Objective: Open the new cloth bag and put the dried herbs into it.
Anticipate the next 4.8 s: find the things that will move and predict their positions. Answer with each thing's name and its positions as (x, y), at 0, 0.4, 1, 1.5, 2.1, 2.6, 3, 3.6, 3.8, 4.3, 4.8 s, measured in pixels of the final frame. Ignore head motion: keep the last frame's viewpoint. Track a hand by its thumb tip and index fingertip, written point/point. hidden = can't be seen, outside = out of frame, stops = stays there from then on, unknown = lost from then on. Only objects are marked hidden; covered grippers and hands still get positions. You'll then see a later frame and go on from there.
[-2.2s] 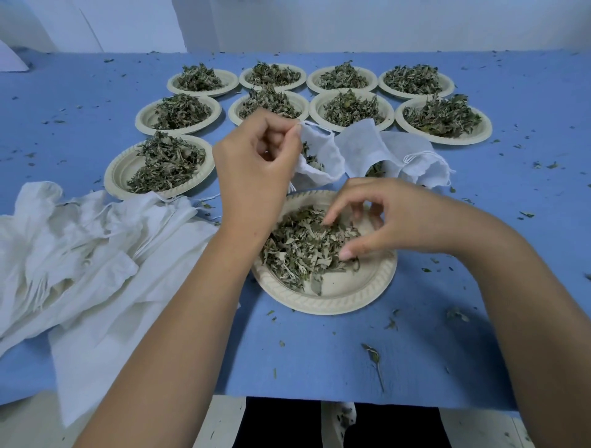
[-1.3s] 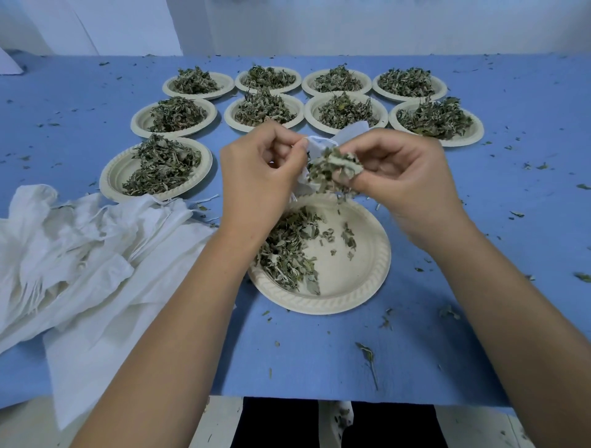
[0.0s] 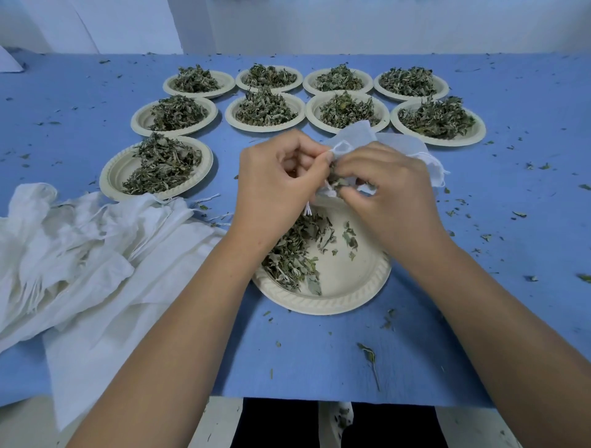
white cloth drawstring bag: (331, 174) (326, 167) (341, 165) (312, 157) (315, 159) (322, 166) (324, 168) (330, 171) (324, 167) (330, 168) (312, 160)
bunch of dried herbs: (335, 176) (329, 170) (319, 161) (311, 153) (313, 155) hidden hidden hidden hidden hidden hidden
bunch of dried herbs: hidden hidden hidden (302, 240) (330, 234) (340, 159) (333, 172) (337, 177) (326, 169) hidden hidden
left hand: (327, 154)/(328, 160) (317, 144)/(318, 152) (331, 156)/(333, 159) (281, 130)/(288, 135) (284, 130)/(291, 135) (309, 145)/(311, 153) (315, 148)/(317, 157) (322, 153)/(324, 161) (308, 146)/(310, 156) (325, 155)/(326, 161) (284, 138)/(291, 139)
right hand: (343, 178)/(333, 175) (340, 164)/(322, 177) (315, 192)/(307, 202) (315, 251)/(290, 226) (323, 248)/(308, 240) (342, 166)/(347, 128) (339, 183)/(336, 177) (341, 180)/(326, 166) (346, 181)/(332, 157) (317, 187)/(319, 188) (300, 232)/(307, 248)

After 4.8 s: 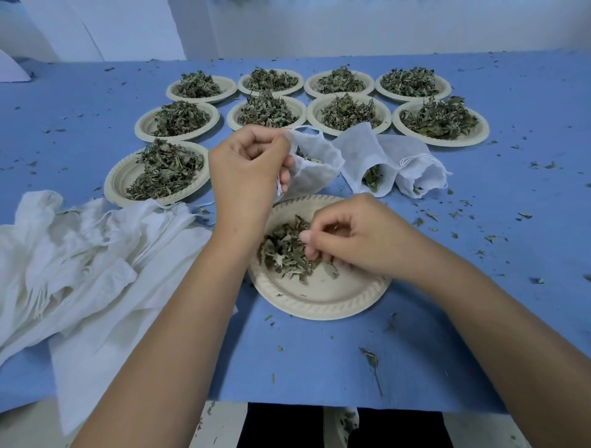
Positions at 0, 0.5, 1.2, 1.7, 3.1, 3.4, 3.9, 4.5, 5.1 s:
white cloth drawstring bag: (312, 163) (316, 164) (316, 164) (317, 158) (327, 172) (328, 177) (335, 174) (316, 162) (317, 158)
bunch of dried herbs: (290, 249) (319, 258) (318, 270) (320, 214) (335, 176) (340, 184) (328, 173) (314, 159) hidden
bunch of dried herbs: hidden hidden hidden hidden (332, 248) (332, 248) (332, 248) (332, 248) (294, 266)
left hand: (284, 142)/(291, 144) (285, 144)/(294, 146) (287, 144)/(294, 146) (294, 152)/(302, 154) (317, 153)/(317, 161) (326, 158)/(328, 166) (333, 162)/(333, 167) (296, 136)/(298, 141) (286, 133)/(291, 140)
right hand: (301, 236)/(308, 252) (307, 271)/(292, 263) (301, 291)/(288, 286) (316, 210)/(312, 179) (337, 170)/(334, 164) (337, 186)/(327, 180) (339, 170)/(336, 181) (341, 168)/(331, 168) (279, 283)/(262, 251)

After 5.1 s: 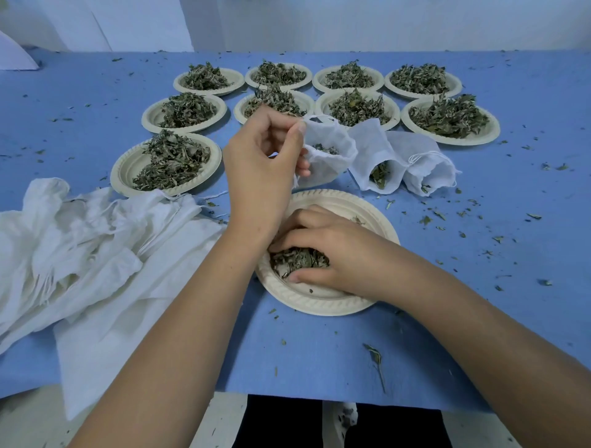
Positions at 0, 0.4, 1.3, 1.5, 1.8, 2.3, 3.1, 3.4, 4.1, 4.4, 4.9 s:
white cloth drawstring bag: (325, 152) (329, 155) (339, 167) (340, 171) (338, 162) (344, 171) (324, 156) (331, 157) (332, 157) (345, 167) (345, 166)
bunch of dried herbs: (299, 260) (311, 257) (348, 171) (346, 168) (342, 164) (335, 159) (324, 152) hidden hidden hidden hidden
left hand: (295, 126)/(300, 133) (298, 127)/(304, 135) (332, 148)/(332, 157) (339, 153)/(338, 159) (315, 137)/(317, 144) (341, 151)/(341, 156) (295, 129)/(300, 136) (303, 132)/(308, 139) (307, 132)/(310, 139) (334, 149)/(335, 157) (334, 148)/(335, 156)
right hand: (284, 277)/(267, 245) (291, 264)/(281, 259) (340, 178)/(346, 152) (346, 172)/(342, 174) (335, 181)/(331, 153) (350, 162)/(350, 165) (376, 146)/(375, 189) (315, 234)/(326, 249) (324, 244)/(319, 243) (350, 169)/(374, 141) (358, 166)/(353, 156)

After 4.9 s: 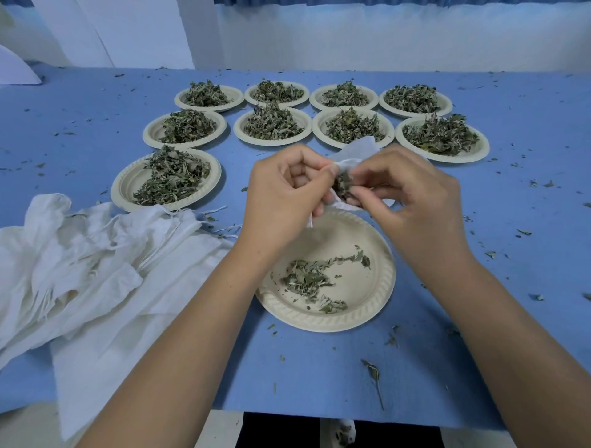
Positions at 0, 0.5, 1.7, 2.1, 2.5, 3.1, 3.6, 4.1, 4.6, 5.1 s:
white cloth drawstring bag: (342, 185) (332, 176) (335, 176) (331, 179) (345, 190) (343, 189) (338, 187) (340, 180) (328, 176) (330, 174)
bunch of dried herbs: (308, 279) (308, 279) (306, 298) (358, 188) (358, 196) (349, 206) (347, 198) (335, 184) hidden hidden
left hand: (331, 167)/(332, 175) (307, 155)/(310, 164) (309, 158)/(313, 166) (315, 163)/(318, 170) (337, 175)/(340, 183) (331, 171)/(333, 180) (325, 166)/(326, 175) (323, 164)/(324, 173) (303, 156)/(308, 162) (303, 154)/(307, 162)
right hand: (354, 184)/(349, 176) (328, 219)/(350, 248) (310, 305)/(289, 304) (340, 196)/(345, 179) (352, 198)/(337, 184) (365, 202)/(333, 185) (342, 212)/(327, 195) (346, 191)/(345, 185) (368, 179)/(352, 181) (325, 265)/(319, 268)

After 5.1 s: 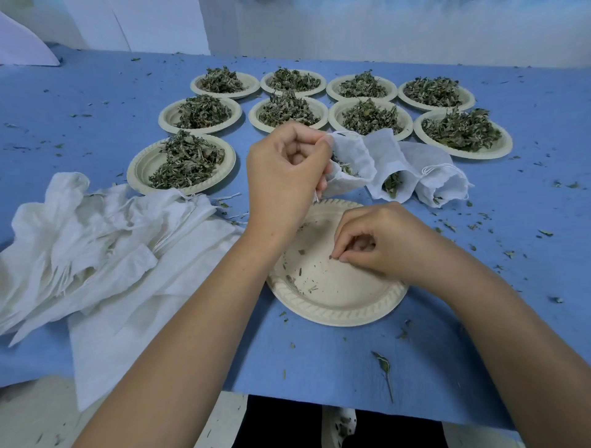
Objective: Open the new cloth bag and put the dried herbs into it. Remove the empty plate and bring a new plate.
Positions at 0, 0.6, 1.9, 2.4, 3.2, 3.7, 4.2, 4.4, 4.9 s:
white cloth drawstring bag: (349, 163) (357, 170) (327, 157) stops
paper plate of dried herbs: (181, 165) (181, 165) (200, 164) (243, 152) (343, 225) (340, 272) (337, 267) stops
white cloth drawstring bag: hidden hidden hidden hidden hidden (154, 232) (124, 222) (220, 171) (353, 169)
left hand: (323, 142)/(326, 150) (347, 158)/(349, 166) (237, 182)/(233, 171) (268, 170)/(275, 160) (320, 255)/(331, 255) (303, 246)/(304, 232) (203, 207)/(204, 225) (234, 151)/(235, 149) (354, 161)/(367, 152)
right hand: (338, 256)/(332, 259) (358, 192)/(343, 189) (331, 183)/(346, 206) (357, 184)/(336, 191) (388, 186)/(377, 182) (383, 221)/(365, 213) (369, 223)/(357, 211) (376, 199)/(369, 189) (363, 169)/(354, 164)

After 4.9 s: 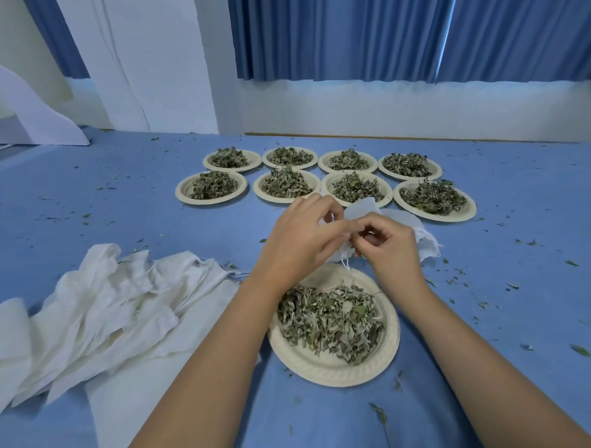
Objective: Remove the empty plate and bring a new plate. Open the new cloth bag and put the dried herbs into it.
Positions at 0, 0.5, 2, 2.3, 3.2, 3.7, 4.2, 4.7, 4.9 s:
white cloth drawstring bag: (342, 242) (305, 216) (309, 216) (317, 211) (311, 225) (322, 233) (323, 254) (321, 252) (330, 261)
bunch of dried herbs: hidden hidden hidden (344, 296) (341, 288) (345, 242) (340, 255) (348, 251) (353, 261)
left hand: (343, 230)/(353, 224) (358, 252)/(343, 239) (343, 244)/(346, 231) (318, 219)/(321, 214) (311, 229)/(307, 235) (316, 248)/(317, 247) (328, 236)/(321, 243) (328, 236)/(321, 243) (335, 243)/(327, 249)
right hand: (351, 236)/(343, 232) (353, 226)/(358, 231) (345, 234)/(349, 229) (343, 245)/(348, 243) (331, 297)/(323, 285) (347, 242)/(344, 227) (350, 260)/(335, 243) (333, 253)/(330, 241) (350, 261)/(334, 254)

